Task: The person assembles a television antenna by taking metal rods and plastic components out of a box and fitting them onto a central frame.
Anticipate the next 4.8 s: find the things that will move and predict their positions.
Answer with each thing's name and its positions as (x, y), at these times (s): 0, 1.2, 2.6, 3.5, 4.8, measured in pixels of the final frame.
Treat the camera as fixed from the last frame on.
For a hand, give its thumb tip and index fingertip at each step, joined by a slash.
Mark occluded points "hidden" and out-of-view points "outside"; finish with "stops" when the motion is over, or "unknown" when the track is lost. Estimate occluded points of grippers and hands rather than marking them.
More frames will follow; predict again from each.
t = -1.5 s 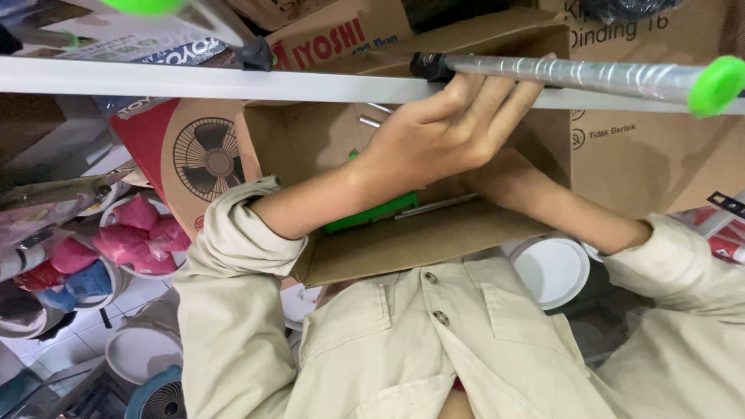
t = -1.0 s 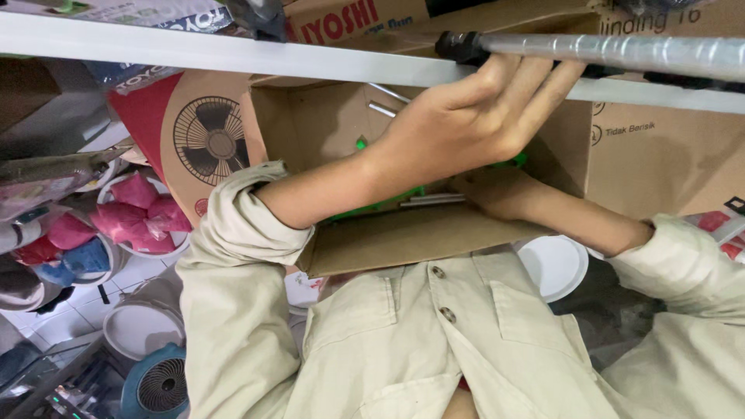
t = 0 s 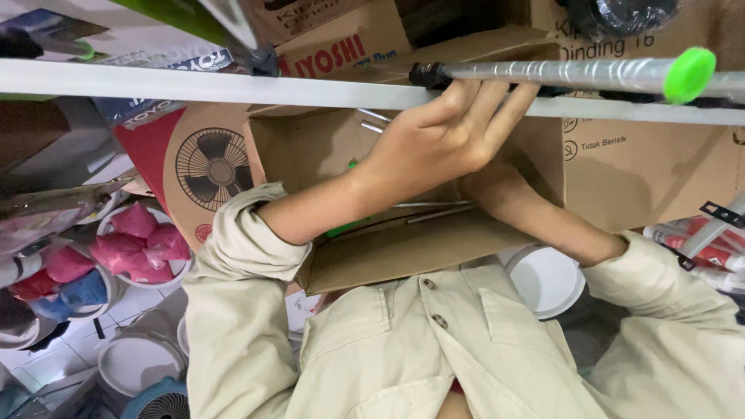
TV antenna frame with green fittings: (524, 105) (522, 97) (537, 98) (480, 94) (511, 108)
long green plastic bracket: (347, 226) (410, 194) (400, 173) stops
left hand: (478, 110)/(513, 71) (479, 103)/(512, 66) (466, 149)/(509, 130) (339, 85)/(409, 49) (330, 92)/(394, 47)
right hand: (459, 161)/(448, 135) (455, 177)/(444, 150) (587, 116)/(610, 94) (415, 211)/(395, 205) (462, 173)/(468, 159)

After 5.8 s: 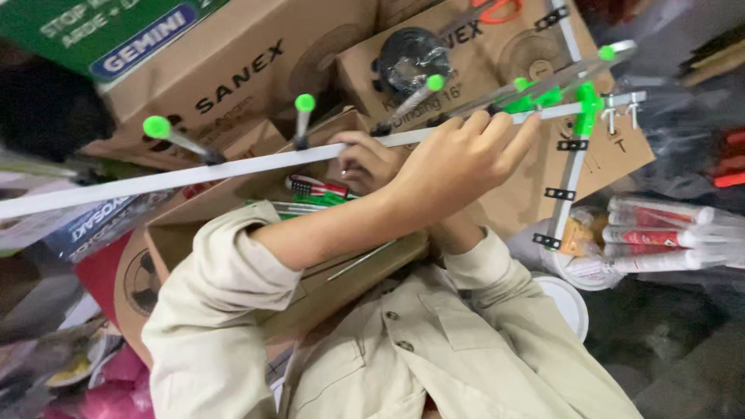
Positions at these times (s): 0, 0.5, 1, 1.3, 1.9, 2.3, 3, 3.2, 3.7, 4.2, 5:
TV antenna frame with green fittings: (378, 142) (432, 138) (436, 132) (439, 133) (442, 126) (429, 141) (402, 171) (398, 177) (357, 185) (350, 187) (351, 193)
small metal nut: (345, 172) hidden hidden hidden hidden (547, 125) (558, 149) (551, 153) (485, 152) (477, 159) (465, 162)
left hand: (493, 153)/(528, 112) (506, 129)/(547, 81) (477, 137)/(543, 85) (480, 138)/(550, 87) (514, 129)/(551, 73) (514, 134)/(545, 75) (514, 162)/(572, 47) (503, 165)/(550, 66) (444, 165)/(442, 96) (434, 167)/(426, 114) (434, 171)/(422, 122)
right hand: (341, 174)/(342, 159) (337, 182)/(335, 170) (514, 183)/(516, 168) (561, 129)/(561, 121) (553, 124)/(555, 121) (548, 127)/(551, 121) (560, 150)/(565, 143) (552, 156)/(558, 146) (483, 150)/(492, 146) (479, 164)/(489, 160) (467, 167)/(477, 159)

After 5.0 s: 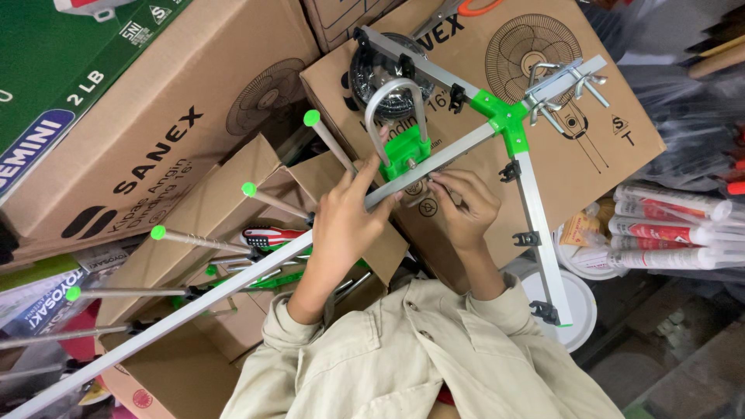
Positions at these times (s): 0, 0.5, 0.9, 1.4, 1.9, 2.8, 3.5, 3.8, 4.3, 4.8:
TV antenna frame with green fittings: (320, 232) (320, 237) (317, 241) (321, 243) (312, 242) (314, 233) (327, 234) (313, 221) (316, 228) (319, 214)
small metal nut: (428, 179) (431, 183) (434, 184) (444, 195) (428, 208) hidden hidden hidden hidden (435, 159)
left hand: (398, 196)/(378, 152) (398, 203)/(386, 153) (401, 206)/(393, 154) (409, 214)/(412, 155) (391, 212)/(382, 175) (399, 202)/(410, 151) (407, 198)/(459, 161) (397, 186)/(429, 139) (404, 181)/(436, 138) (396, 179)/(386, 121)
right hand: (432, 183)/(439, 174) (434, 183)/(442, 180) (438, 186)/(445, 181) (450, 192)/(455, 190) (432, 211)/(433, 207) (402, 247)/(387, 237) (449, 172)/(456, 148) (411, 200)/(409, 191) (445, 184)/(444, 179) (436, 164)/(444, 156)

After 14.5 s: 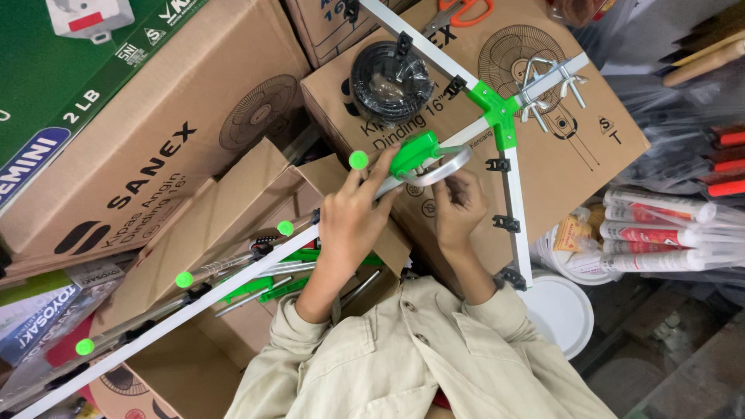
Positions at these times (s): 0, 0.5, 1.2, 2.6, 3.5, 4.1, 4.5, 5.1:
right hand: (436, 177)/(447, 169) (432, 180)/(440, 174) (435, 180)/(444, 173) (433, 176)/(427, 177) (429, 184)/(433, 172) (438, 176)/(445, 166) stops

